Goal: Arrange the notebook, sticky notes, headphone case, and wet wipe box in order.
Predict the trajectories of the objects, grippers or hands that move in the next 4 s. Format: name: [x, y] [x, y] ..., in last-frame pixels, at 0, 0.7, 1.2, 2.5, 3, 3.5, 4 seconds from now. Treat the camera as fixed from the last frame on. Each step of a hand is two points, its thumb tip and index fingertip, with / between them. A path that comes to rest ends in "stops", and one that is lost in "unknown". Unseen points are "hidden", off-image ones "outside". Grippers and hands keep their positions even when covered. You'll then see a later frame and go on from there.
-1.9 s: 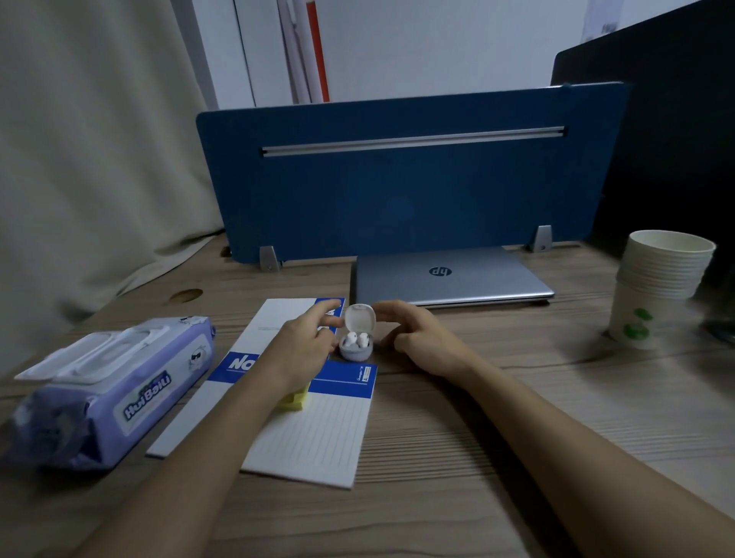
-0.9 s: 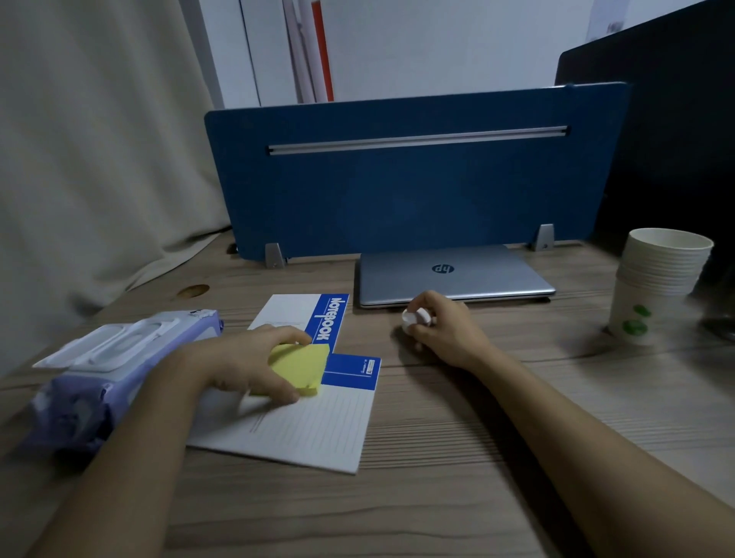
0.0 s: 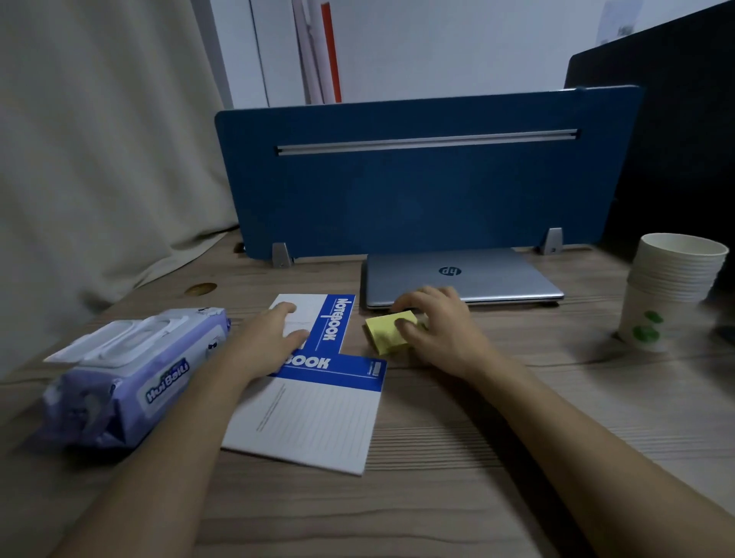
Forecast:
white and blue notebook: [305, 408] [312, 413] [334, 377] [319, 315] [329, 283] stops
left hand: [307, 326]/[295, 301] [299, 305]/[288, 308] [290, 293]/[283, 309] [305, 346]/[310, 323] [308, 306]/[310, 307] [302, 306]/[307, 296] [267, 372]/[281, 348]
right hand: [398, 319]/[392, 308] [362, 385]/[373, 368] [392, 351]/[403, 355] [396, 322]/[389, 309] [422, 310]/[414, 305] [411, 313]/[408, 304] [372, 358]/[367, 348]

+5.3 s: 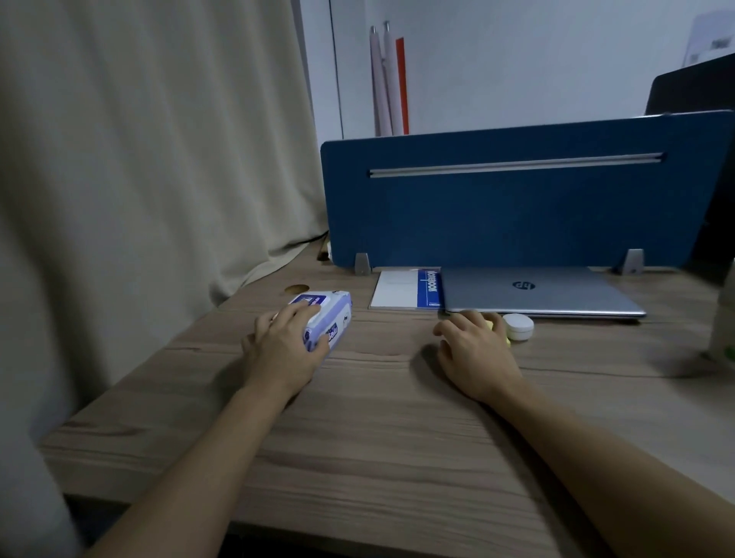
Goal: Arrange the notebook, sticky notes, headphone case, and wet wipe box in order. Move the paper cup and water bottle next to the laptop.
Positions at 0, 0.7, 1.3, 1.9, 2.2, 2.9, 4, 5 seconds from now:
white earbud charging case: [518, 327] [518, 327] [518, 327] [515, 326] [503, 326] [465, 286] [424, 294] [423, 294]
yellow sticky note pad: [491, 327] hidden hidden [486, 331] [473, 335] [416, 291] [415, 286] [411, 287]
purple wet wipe pack: [308, 324] [349, 278] stops
left hand: [324, 336]/[316, 305] [370, 283]/[359, 263] [399, 306]/[388, 273] [486, 358]/[457, 311] [477, 351]/[455, 310] [422, 311]/[401, 279] [398, 285]/[413, 272] [524, 359]/[528, 327]
right hand: [440, 343]/[438, 335] [439, 316]/[437, 312] [460, 314]/[454, 310] [519, 346]/[514, 326] [503, 333]/[511, 327] [468, 300]/[471, 279] [428, 297]/[435, 292] [620, 364]/[620, 344]

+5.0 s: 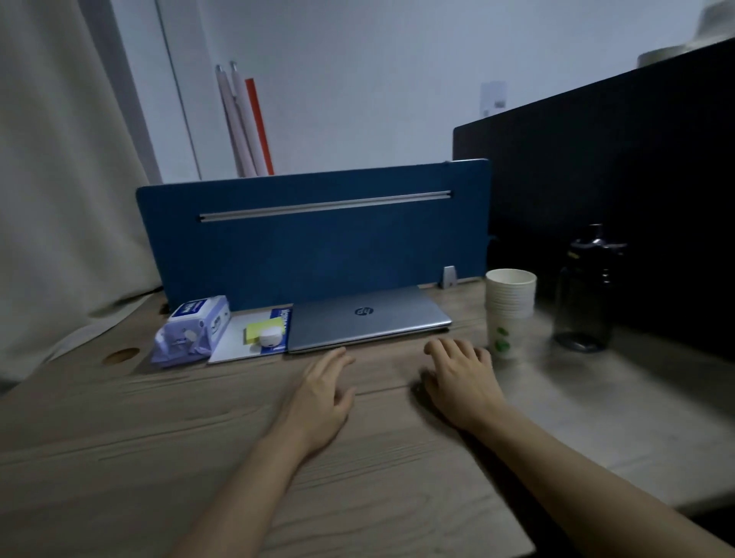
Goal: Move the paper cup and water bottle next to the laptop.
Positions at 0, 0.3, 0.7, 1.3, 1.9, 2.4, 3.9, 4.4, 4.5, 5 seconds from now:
stack of paper cups: [509, 312] [509, 312] [496, 300] [458, 280] [432, 265] stops
dark translucent water bottle: [587, 290] [587, 290] [587, 290] [587, 290] [587, 290] [587, 290] [560, 292] [493, 277] [485, 273] [469, 261]
left hand: [351, 387]/[354, 355] [409, 380]/[403, 349] [410, 351]/[406, 325] [398, 319]/[393, 314] [401, 316]/[394, 315] [404, 319]/[394, 320] [430, 347]/[426, 331] [414, 321]/[413, 313] [414, 318]/[413, 312] [414, 314]/[410, 314]
right hand: [426, 372]/[426, 355] [501, 378]/[513, 356] [489, 357]/[483, 328] [464, 325]/[459, 302] [438, 300]/[433, 286] [444, 310]/[442, 297] [540, 325]/[583, 295] [477, 313]/[508, 283] [470, 311]/[498, 283] [457, 295]/[482, 276]

